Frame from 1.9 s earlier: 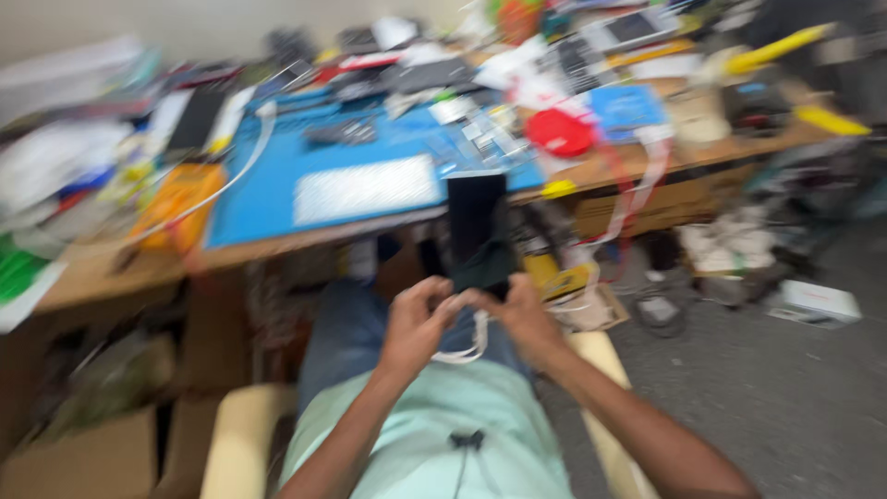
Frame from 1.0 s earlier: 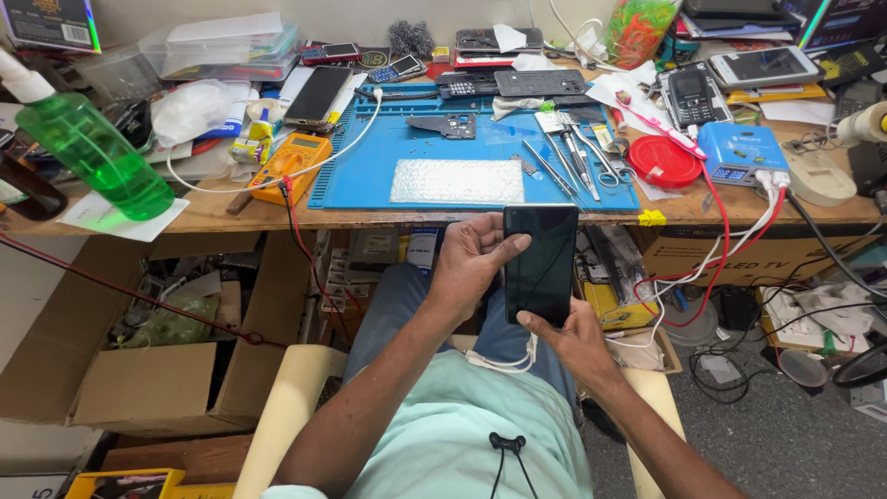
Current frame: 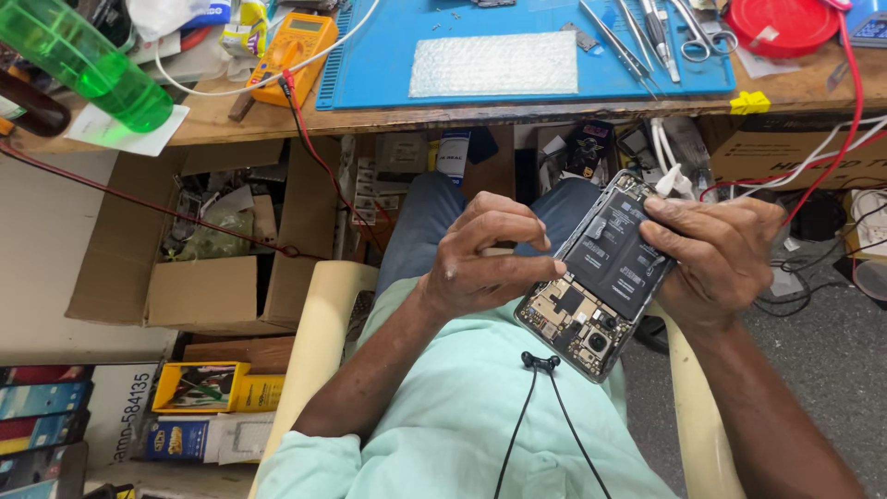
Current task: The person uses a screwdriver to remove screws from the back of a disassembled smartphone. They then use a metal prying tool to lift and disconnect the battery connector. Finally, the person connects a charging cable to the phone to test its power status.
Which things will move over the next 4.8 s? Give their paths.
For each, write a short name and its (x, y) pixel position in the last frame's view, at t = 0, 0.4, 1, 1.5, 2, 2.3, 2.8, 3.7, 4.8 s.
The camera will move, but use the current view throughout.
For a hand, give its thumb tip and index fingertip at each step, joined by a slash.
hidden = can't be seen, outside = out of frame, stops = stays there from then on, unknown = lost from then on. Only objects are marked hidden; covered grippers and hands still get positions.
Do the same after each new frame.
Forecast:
smartphone with open back: (599, 274) (600, 274) (603, 272) (597, 271) (587, 258) (580, 270) (590, 233) (588, 148) (556, 119)
white charging cable: (664, 155) (665, 154) (655, 157) (645, 159) (591, 165) (610, 196) (572, 311) (613, 297) (623, 226)
left hand: (559, 282)/(562, 277) (564, 285)/(574, 288) (563, 279)/(574, 280) (561, 284)/(566, 288) (556, 281)/(559, 273) (549, 278)/(554, 262) (567, 222)/(531, 229) (560, 128)/(552, 133) (513, 107)/(511, 105)
right hand: (639, 229)/(645, 233) (638, 228)/(645, 237) (637, 221)/(642, 235) (627, 224)/(631, 233) (610, 284)/(595, 274) (606, 278)/(600, 269) (588, 249)/(603, 239) (658, 202)/(660, 174) (631, 209)/(642, 193)

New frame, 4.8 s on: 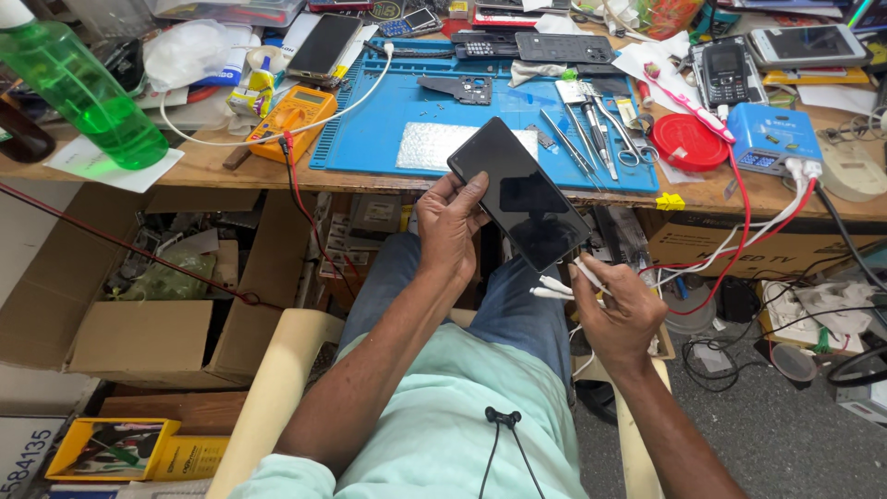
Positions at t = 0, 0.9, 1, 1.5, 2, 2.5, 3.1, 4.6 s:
smartphone with open back: (518, 193) (492, 243) (491, 259) (497, 283) (512, 290) (520, 296) (518, 300) (511, 301)
white charging cable: (571, 286) (563, 313) stops
left hand: (484, 179)/(483, 178) (438, 225)/(510, 199) (431, 228)/(514, 215) (445, 239)/(524, 241) (463, 241)/(538, 247) (476, 248)/(545, 260) (477, 252)/(542, 265) (469, 249)/(539, 264)
right hand: (578, 271)/(586, 259) (510, 318)/(516, 276) (491, 335)/(501, 287) (489, 326)/(503, 253) (545, 251)/(563, 201) (525, 261)/(531, 253) (522, 265)/(527, 256) (549, 255)/(550, 235)

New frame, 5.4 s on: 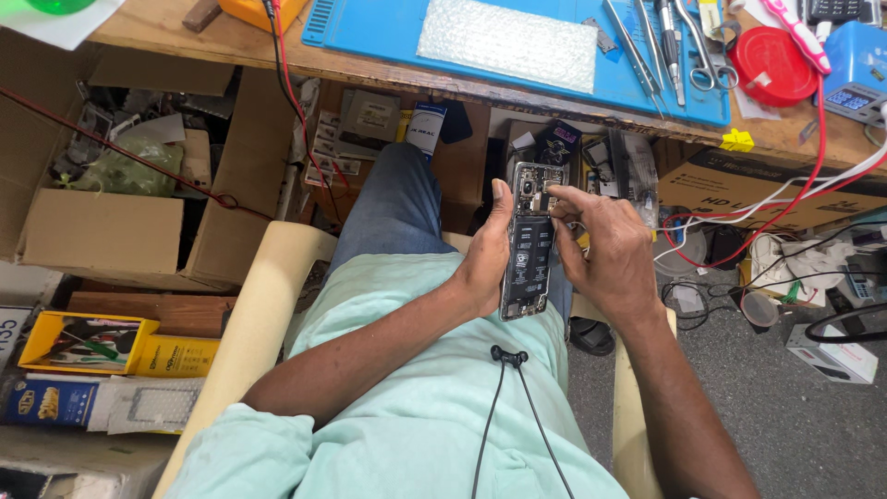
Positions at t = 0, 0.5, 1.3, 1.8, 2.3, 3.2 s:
smartphone with open back: (532, 241) (534, 245) (532, 236) (546, 225) (539, 236) (539, 240)
left hand: (497, 184)/(559, 213) (506, 187)/(564, 216) (500, 190)/(553, 202) (519, 215)/(558, 201) (499, 189)/(569, 204) (485, 187)/(567, 198)
right hand: (558, 227)/(555, 188) (565, 227)/(559, 180) (564, 216)/(568, 210) (569, 216)/(568, 213) (575, 217)/(574, 217) (583, 222)/(583, 210)

